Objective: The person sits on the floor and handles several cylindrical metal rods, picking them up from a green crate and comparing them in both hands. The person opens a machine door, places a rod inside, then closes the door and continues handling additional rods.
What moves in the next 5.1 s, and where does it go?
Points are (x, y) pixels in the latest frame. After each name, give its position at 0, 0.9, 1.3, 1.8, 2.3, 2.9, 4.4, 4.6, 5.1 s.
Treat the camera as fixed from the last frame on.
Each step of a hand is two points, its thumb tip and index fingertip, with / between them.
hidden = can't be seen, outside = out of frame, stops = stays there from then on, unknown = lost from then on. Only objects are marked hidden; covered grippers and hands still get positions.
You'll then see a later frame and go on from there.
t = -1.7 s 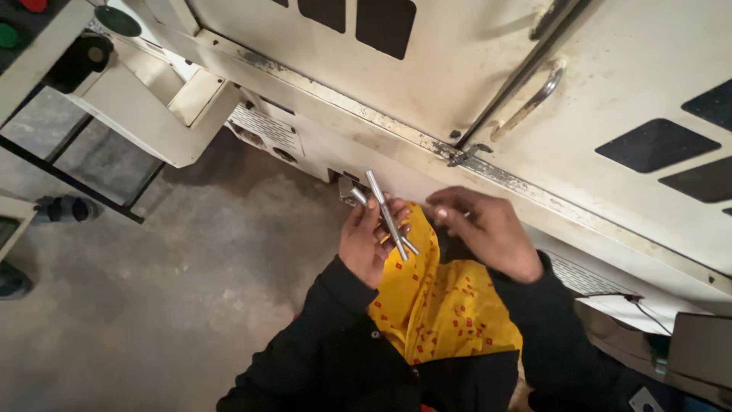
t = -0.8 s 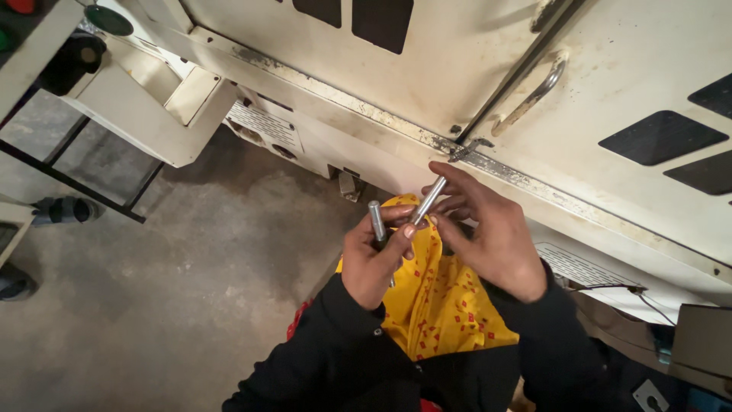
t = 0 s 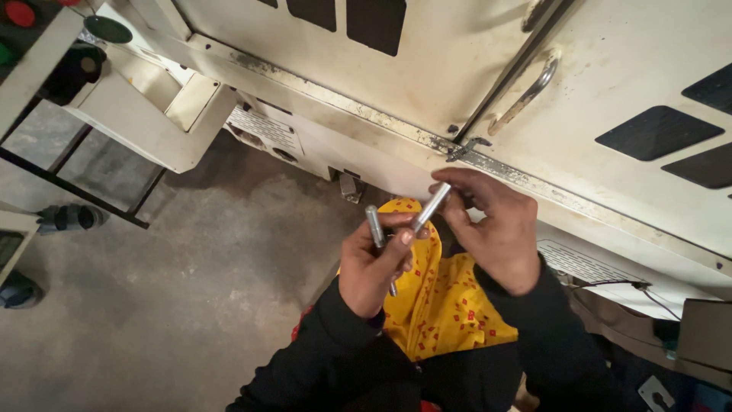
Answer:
steel rod: (423, 215) (416, 231) (411, 220) (385, 212) (415, 202) (417, 215) (415, 215) (414, 225) (417, 231)
steel rod: (381, 246) (382, 244) (377, 233) (379, 238) (382, 243) (363, 233) (364, 239) (367, 243) (374, 248)
left hand: (406, 236)/(409, 220) (414, 246)/(402, 226) (393, 229)/(403, 214) (356, 201)/(386, 178) (401, 230)/(387, 204) (404, 242)/(393, 223) (400, 246)/(399, 225) (404, 248)/(399, 222) (409, 252)/(402, 229)
right hand: (447, 193)/(440, 169) (481, 150)/(483, 131) (431, 205)/(418, 192) (394, 235)/(395, 211) (411, 218)/(410, 191) (441, 208)/(448, 161) (431, 225)/(426, 165) (436, 226)/(434, 177) (445, 223)/(446, 191)

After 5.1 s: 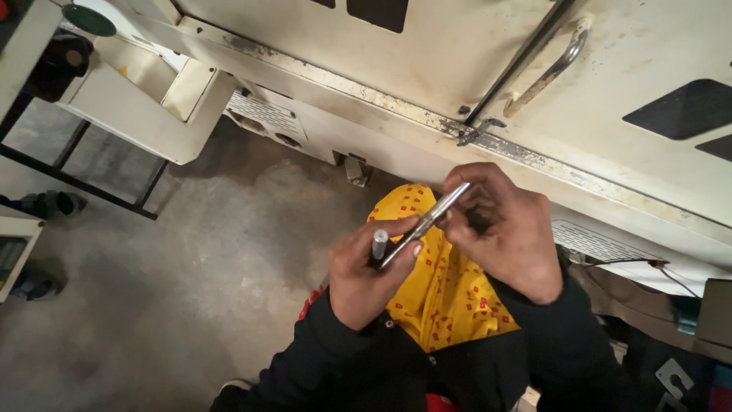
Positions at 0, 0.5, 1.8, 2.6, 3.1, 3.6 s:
steel rod: (426, 224) (423, 232) (429, 237) (557, 306) (616, 339) outside
steel rod: (380, 245) (388, 254) (384, 256) (405, 256) (447, 274) (435, 278)
left hand: (417, 247)/(409, 223) (419, 250)/(411, 221) (421, 258)/(416, 232) (405, 227)/(420, 228) (449, 247)/(459, 251) (439, 255)/(445, 258)
right hand: (455, 213)/(455, 179) (454, 225)/(444, 188) (465, 198)/(455, 181) (516, 261)/(505, 255) (614, 351)/(622, 345) outside

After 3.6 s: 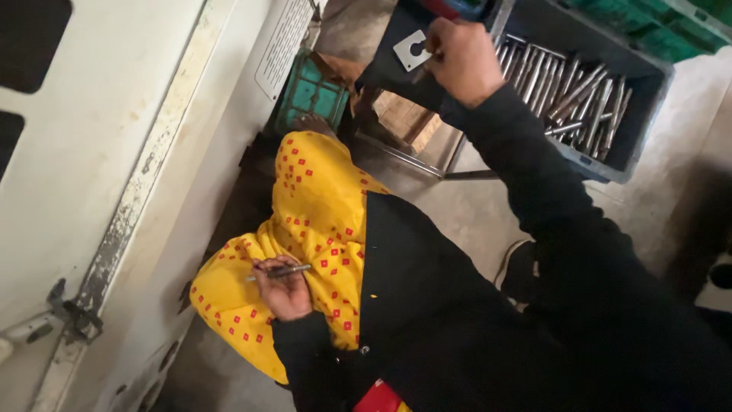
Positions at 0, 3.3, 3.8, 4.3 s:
steel rod: (279, 272) (287, 263) stops
left hand: (253, 267)/(256, 261) (265, 259)/(269, 253) (267, 260)/(272, 253) (261, 262)/(264, 246)

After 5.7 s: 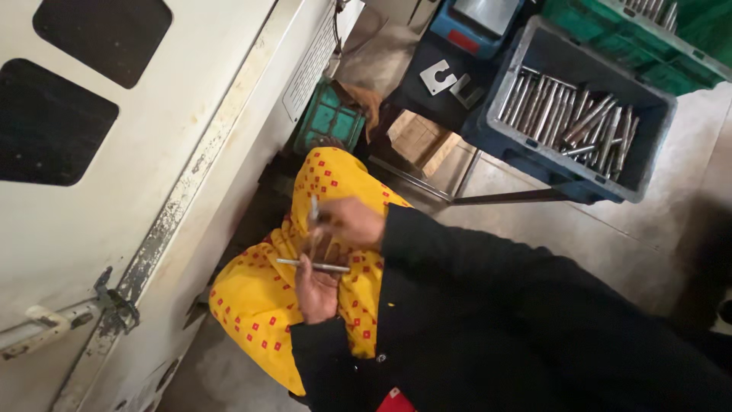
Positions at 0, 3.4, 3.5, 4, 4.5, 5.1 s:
steel rod: (313, 227) (314, 267) (318, 263) (360, 228) (536, 130) (546, 98)
steel rod: (313, 264) (483, 25) (449, 75) (367, 222) (555, 120) (558, 101)
left hand: (301, 259)/(315, 243) (298, 263)/(306, 244) (305, 257)/(313, 237) (344, 209)/(358, 197) (456, 161)/(465, 164) (435, 90)/(412, 72)
right hand: (324, 227)/(316, 216) (500, 7)/(497, 13) (448, 83)/(446, 80) (399, 218)/(370, 207) (567, 129)/(541, 122) (546, 100)/(545, 99)

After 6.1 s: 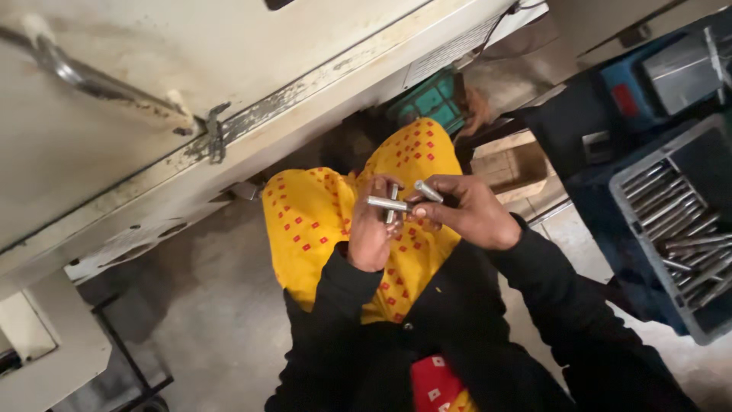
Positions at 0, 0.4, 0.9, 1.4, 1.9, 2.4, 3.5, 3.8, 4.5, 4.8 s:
steel rod: (400, 206) (394, 221) (394, 220) (442, 217) (403, 203) (412, 205) (694, 190) (677, 191) (716, 229) (443, 208)
steel rod: (431, 193) (426, 209) (429, 216) (455, 217) (396, 217) (396, 227) (708, 194) (693, 195) outside (602, 225)
square metal gauge with keyhole slot: (392, 204) (383, 212) (385, 219) (368, 211) (385, 224) (395, 226) (568, 133) (582, 115) stops
dark U-shaped metal gauge: (597, 147) (597, 147) (597, 147) (597, 147) (597, 147) (597, 147) (597, 147) (609, 156) (470, 189) (428, 221)
left hand: (389, 186)/(399, 190) (365, 188)/(385, 192) (368, 194)/(390, 202) (358, 192)/(375, 194) (373, 201)/(389, 202) (385, 204)/(402, 215) (558, 146)/(557, 129) (575, 172)/(601, 157) (468, 192)/(469, 182) (415, 236)/(428, 218)
right hand: (421, 211)/(412, 200) (410, 228)/(407, 216) (405, 232)/(405, 216) (403, 222)/(413, 221) (400, 234)/(396, 207) (403, 231)/(408, 217) (680, 192)/(701, 194) (667, 192)/(687, 194) (685, 196)/(705, 194) (437, 211)/(429, 215)

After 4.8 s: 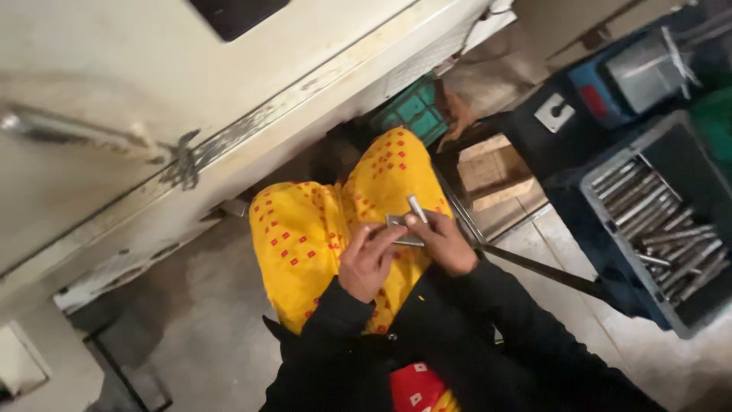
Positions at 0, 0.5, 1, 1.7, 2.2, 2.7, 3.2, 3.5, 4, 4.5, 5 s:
steel rod: (420, 214) (375, 225) (348, 244) (389, 234) (358, 231) (366, 228) (380, 235) (439, 215) (617, 163) outside outside
steel rod: (570, 225) (388, 222) (381, 226) (392, 225) (346, 248) (349, 249) (363, 257) (450, 215) (627, 169) outside outside
dark U-shaped metal gauge: (403, 230) (344, 246) (348, 245) (336, 245) (349, 252) (352, 251) (372, 249) (340, 238) (339, 244) (347, 251) (352, 255)
left hand: (390, 245)/(401, 228) (331, 231)/(350, 222) (329, 231)/(348, 227) (322, 228)/(340, 225) (336, 233)/(352, 231) (342, 236)/(358, 236) (357, 234)/(371, 236) (332, 221)/(343, 223) (329, 235)/(338, 234) (338, 239)/(344, 237) (344, 240)/(349, 237)
right hand: (413, 218)/(406, 222) (377, 230)/(365, 215) (372, 250)/(365, 239) (383, 247)/(384, 225) (359, 259)/(359, 235) (361, 258)/(364, 243) (363, 275)/(365, 245) (438, 233)/(438, 228) (601, 180)/(606, 172) outside outside

